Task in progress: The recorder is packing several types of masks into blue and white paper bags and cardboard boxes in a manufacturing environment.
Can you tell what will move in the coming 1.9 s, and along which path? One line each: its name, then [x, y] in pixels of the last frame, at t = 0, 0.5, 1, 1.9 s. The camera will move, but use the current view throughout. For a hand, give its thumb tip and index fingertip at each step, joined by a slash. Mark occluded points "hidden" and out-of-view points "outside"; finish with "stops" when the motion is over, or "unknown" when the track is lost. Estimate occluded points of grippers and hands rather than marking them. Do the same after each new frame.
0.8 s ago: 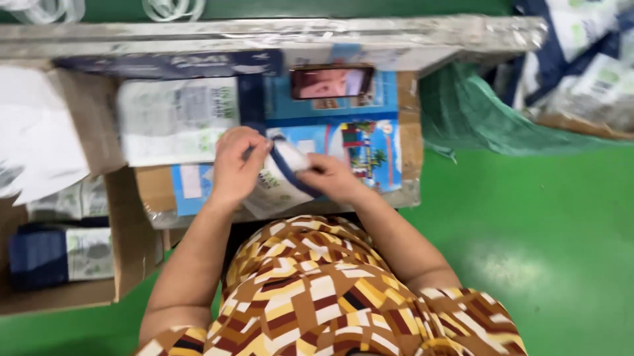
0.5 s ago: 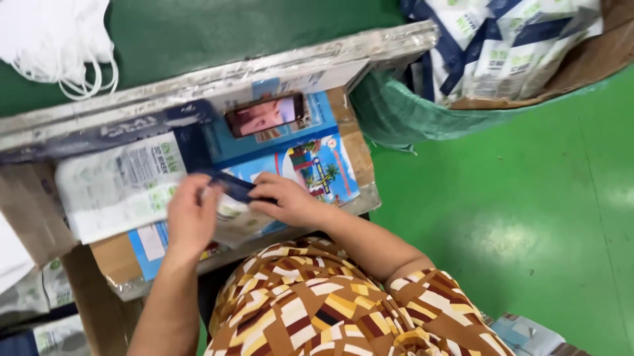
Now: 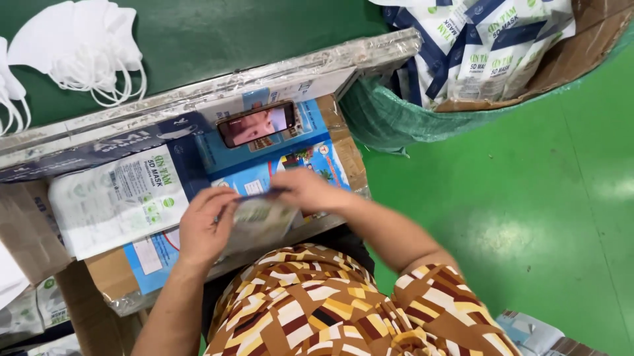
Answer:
blue and white mask bag: [260, 218] outside outside hidden
blue and white mask bag: hidden hidden [426, 53] [406, 85]
left hand: [238, 208]/[238, 199] [249, 211]/[242, 192] [242, 201]/[234, 185] [193, 66]/[128, 17]
right hand: [273, 197]/[266, 189] [360, 5]/outside [382, 90]/[364, 61] [342, 158]/[328, 137]

